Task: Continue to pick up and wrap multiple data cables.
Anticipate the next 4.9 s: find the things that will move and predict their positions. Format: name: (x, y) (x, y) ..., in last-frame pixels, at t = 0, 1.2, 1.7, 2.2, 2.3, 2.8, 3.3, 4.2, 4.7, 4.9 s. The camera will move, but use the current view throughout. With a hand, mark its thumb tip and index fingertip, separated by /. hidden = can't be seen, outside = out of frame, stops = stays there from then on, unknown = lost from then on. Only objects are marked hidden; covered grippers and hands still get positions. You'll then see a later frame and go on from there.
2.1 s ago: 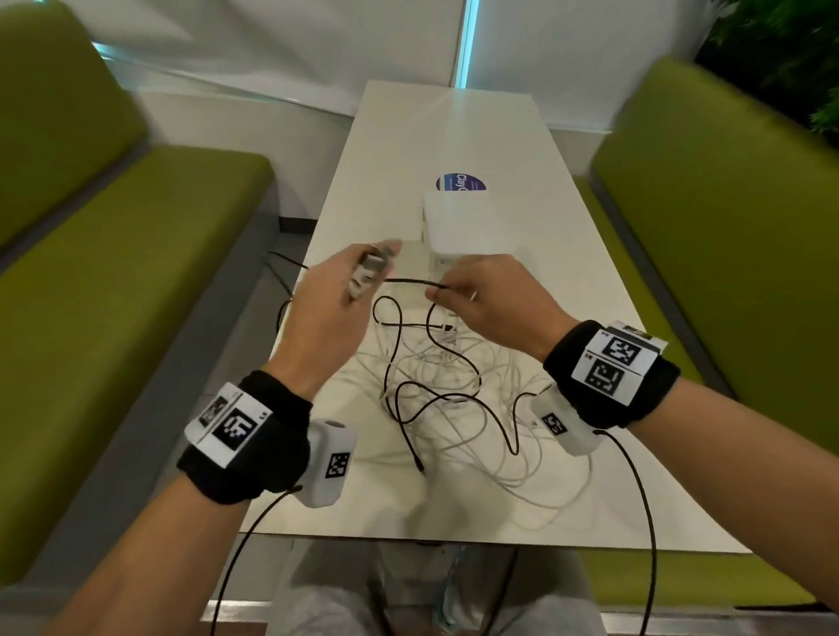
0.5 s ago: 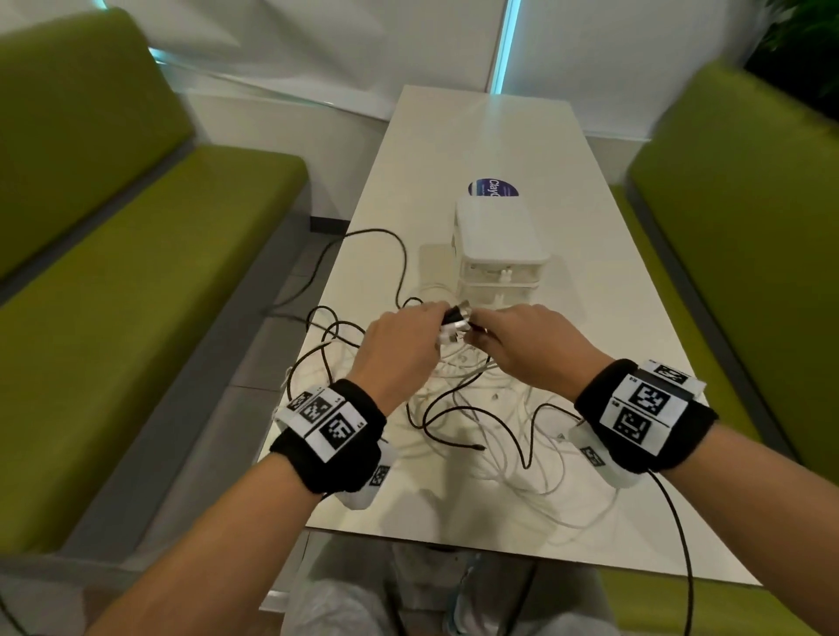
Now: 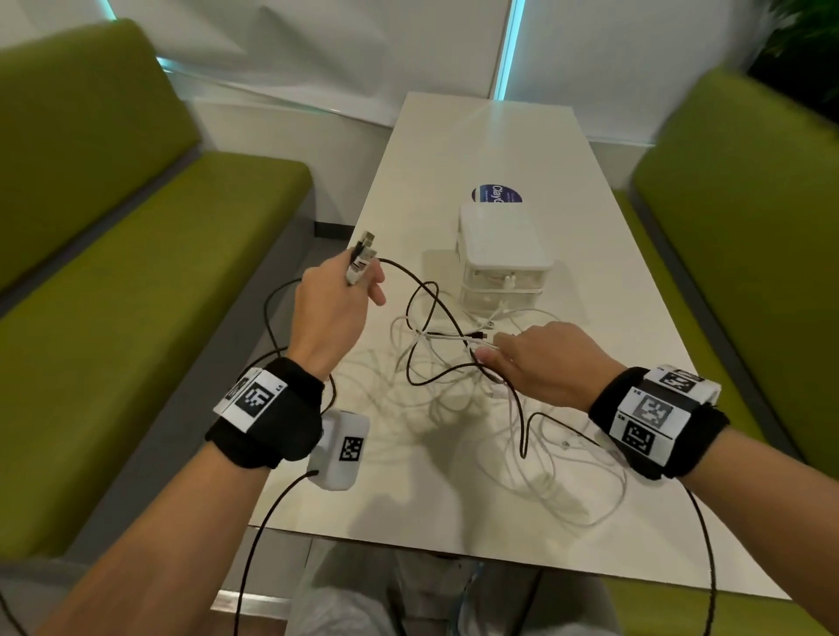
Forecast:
bundle of black and white data cables: (361, 260) (160, 259) (116, 257) (234, 282) (262, 278) (448, 344) (473, 363) (460, 323) (405, 282) (393, 282)
tangle of white data cables: (488, 404) (488, 404) (488, 404) (488, 404) (488, 404) (488, 404) (524, 376) (503, 397) (476, 401) (473, 401)
left hand: (367, 259)/(380, 281) (173, 259)/(202, 277) (117, 256)/(131, 266) (244, 273)/(270, 294) (273, 268)/(299, 292) (466, 333)/(484, 371) (491, 350)/(508, 391) (480, 306)/(502, 306) (432, 266)/(444, 307) (425, 269)/(442, 299)
right hand: (478, 350)/(514, 363) (525, 325)/(530, 332) (492, 336)/(493, 340) (470, 358)/(467, 358) (477, 354)/(474, 357) (533, 382)/(529, 398) (524, 406)/(499, 388) (510, 307)/(508, 309) (446, 322)/(430, 360) (430, 352)/(442, 384)

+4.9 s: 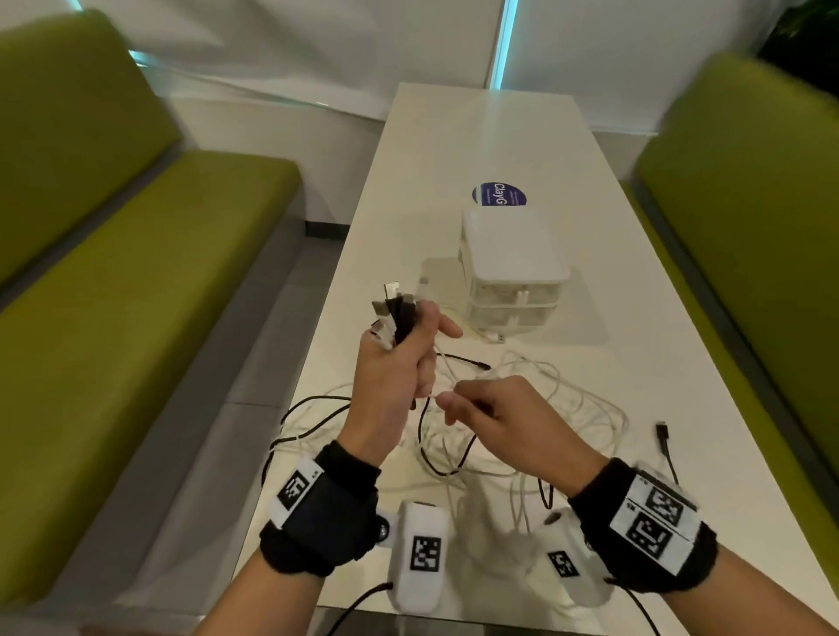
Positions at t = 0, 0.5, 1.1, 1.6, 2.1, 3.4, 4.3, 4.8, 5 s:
bundle of black and white data cables: (395, 319) (350, 301) (472, 335) (390, 289) (333, 302) (407, 392) (413, 351) (344, 306) (437, 358)
tangle of white data cables: (492, 452) (472, 423) (498, 432) (466, 422) (467, 406) (487, 414) (476, 433) (464, 410) (473, 423)
left hand: (432, 303)/(453, 336) (382, 280)/(445, 311) (478, 336)/(487, 367) (415, 275)/(443, 315) (352, 283)/(385, 291) (423, 363)/(455, 339) (435, 340)/(460, 363) (374, 286)/(398, 298) (467, 349)/(481, 351)
right hand: (439, 396)/(454, 431) (475, 412)/(520, 436) (495, 381)/(520, 413) (492, 375)/(496, 394) (499, 392)/(507, 402) (532, 323)/(513, 311) (469, 386)/(451, 344) (481, 377)/(478, 393) (476, 369)/(474, 393)

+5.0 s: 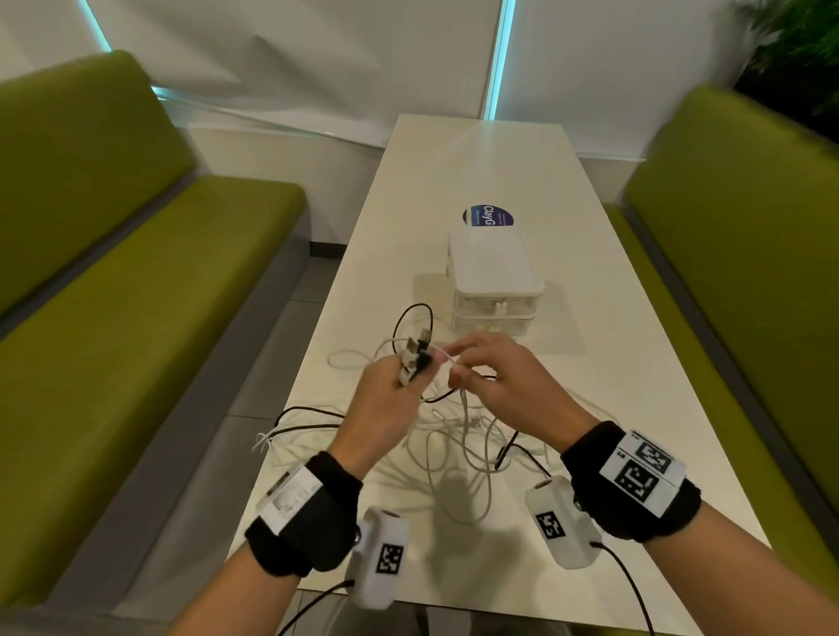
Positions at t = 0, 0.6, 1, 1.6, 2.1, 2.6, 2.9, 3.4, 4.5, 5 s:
bundle of black and white data cables: (414, 358) (397, 356) (346, 320) (374, 349) (437, 382) (270, 309) (187, 312) (177, 316) (377, 357) (381, 364)
tangle of white data cables: (456, 426) (453, 430) (438, 413) (445, 404) (459, 432) (435, 403) (426, 402) (414, 391) (458, 400) (427, 400)
left hand: (439, 349)/(454, 352) (447, 364)/(448, 344) (403, 321)/(397, 300) (367, 355)/(394, 349) (426, 381)/(452, 372) (287, 301)/(309, 318) (207, 295)/(235, 306) (171, 322)/(187, 324) (391, 343)/(413, 376) (394, 350)/(413, 378)
right hand: (451, 369)/(449, 390) (478, 387)/(463, 341) (431, 406)/(428, 412) (468, 387)/(472, 412) (444, 404)/(454, 405) (464, 399)/(482, 424) (435, 401)/(460, 421) (398, 401)/(410, 399) (457, 347)/(453, 353) (414, 381)/(422, 369)

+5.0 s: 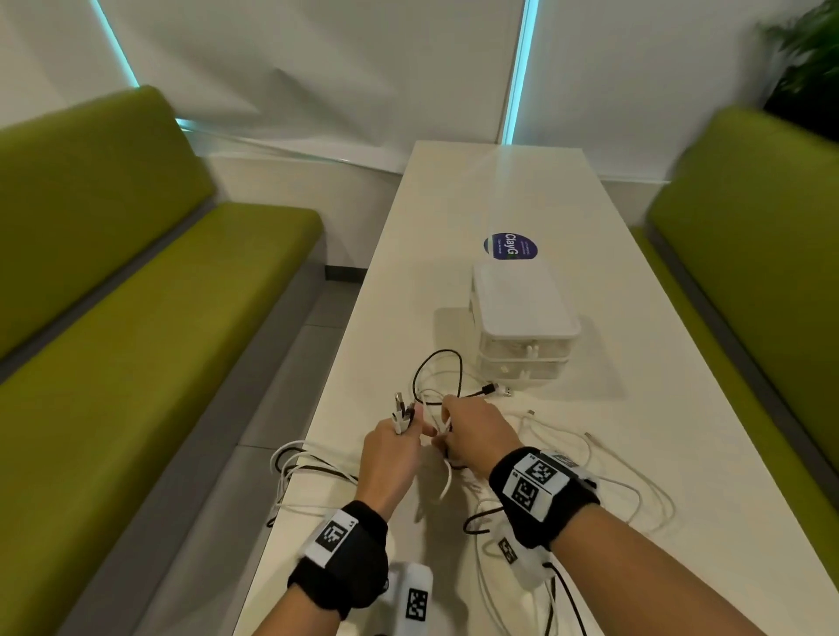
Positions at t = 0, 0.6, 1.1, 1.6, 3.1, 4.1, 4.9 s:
bundle of black and white data cables: (402, 416) (389, 400) (421, 424) (409, 421) (364, 424) (290, 390) (399, 393)
tangle of white data cables: (452, 452) (474, 461) (487, 493) (483, 468) (492, 458) (452, 449) (480, 464)
black data cable: (460, 378) (460, 378) (460, 378) (494, 424) (500, 444) stops
left hand: (417, 401)/(438, 431) (411, 379)/(436, 409) (453, 417)/(463, 448) (431, 409)/(445, 442) (423, 434)/(423, 416) (326, 366)/(347, 387) (396, 389)/(420, 406)
right hand: (438, 432)/(447, 417) (451, 386)/(468, 386) (448, 396)/(462, 415) (496, 438)/(494, 453) (420, 492)/(453, 506) (473, 466)/(508, 494) (512, 498)/(488, 454)

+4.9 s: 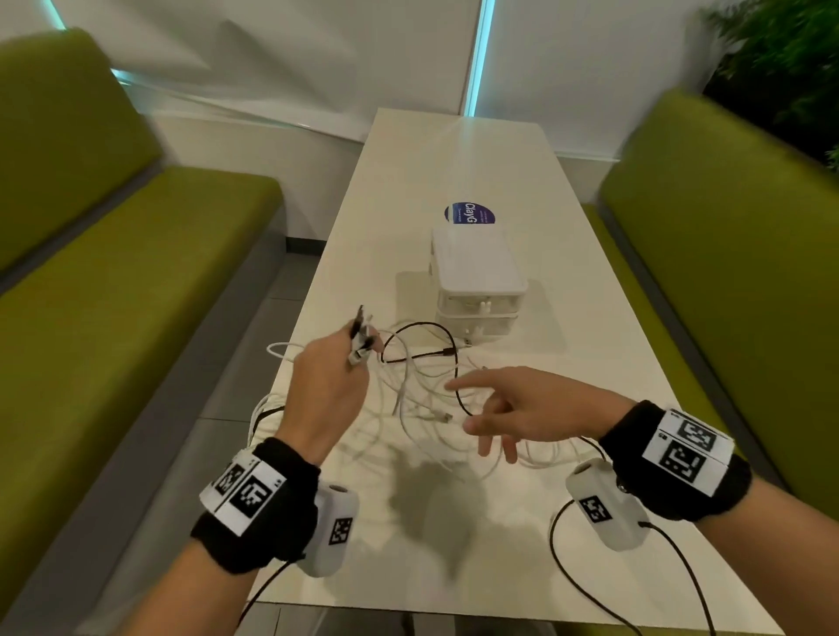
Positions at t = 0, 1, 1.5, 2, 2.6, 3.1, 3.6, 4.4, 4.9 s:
bundle of black and white data cables: (359, 338) (290, 323) (290, 332) (287, 352) (266, 356) (280, 358) (284, 365) (367, 385) (295, 338)
tangle of white data cables: (430, 400) (430, 400) (401, 387) (430, 377) (429, 394) (427, 393) (412, 393) (397, 419) (360, 410)
left hand: (356, 334)/(379, 349) (314, 301)/(335, 310) (312, 312)/(326, 337) (290, 352)/(312, 364) (271, 360)/(294, 356) (285, 362)/(307, 355) (287, 371)/(313, 358) (393, 384)/(404, 394) (320, 336)/(333, 358)
right hand: (460, 425)/(441, 392) (488, 365)/(477, 370) (402, 358)/(404, 361) (523, 234)/(510, 249) (573, 334)/(527, 339) (465, 304)/(449, 294) (422, 342)/(416, 341) (389, 305)/(385, 336) (399, 390)/(399, 413)

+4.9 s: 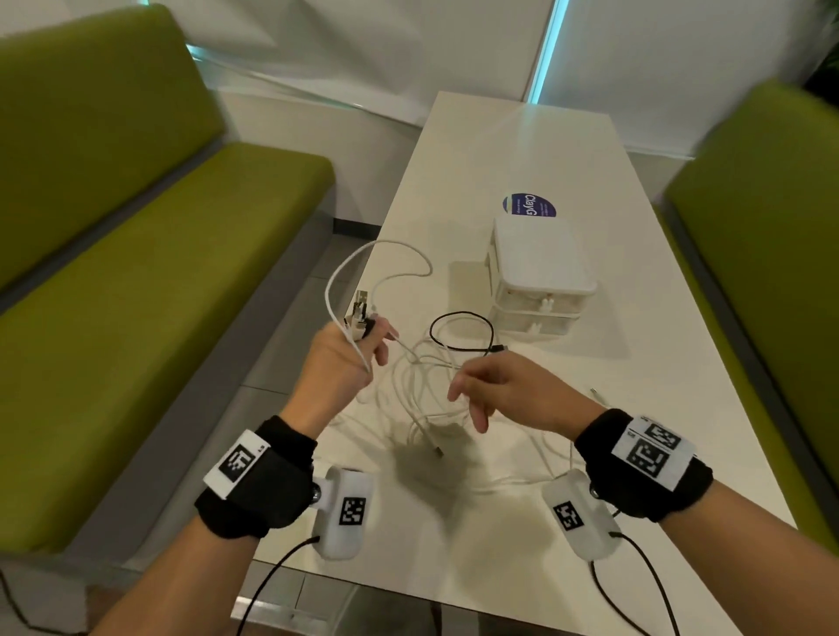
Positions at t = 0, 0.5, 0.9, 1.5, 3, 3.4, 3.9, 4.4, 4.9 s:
bundle of black and white data cables: (358, 319) (267, 334) (238, 378) (266, 373) (299, 313) (364, 302) (363, 308) (419, 326) (379, 302)
tangle of white data cables: (433, 400) (407, 401) (407, 401) (407, 401) (420, 406) (462, 421) (461, 440) (471, 404) (458, 412)
black data cable: (488, 328) (488, 328) (488, 328) (488, 328) (488, 328) (488, 328) (488, 328) (456, 376) (502, 454)
left hand: (383, 320)/(394, 343) (259, 344)/(254, 356) (219, 380)/(220, 385) (259, 378)/(262, 384) (323, 295)/(354, 341) (396, 281)/(429, 311) (395, 289)/(427, 317) (446, 319)/(447, 325) (407, 291)/(425, 314)
right hand: (457, 382)/(455, 405) (389, 396)/(389, 407) (389, 411)/(387, 412) (269, 385)/(271, 374) (395, 324)/(391, 336) (425, 371)/(417, 365) (428, 409)/(418, 373) (466, 332)/(460, 339) (454, 414)/(462, 418)

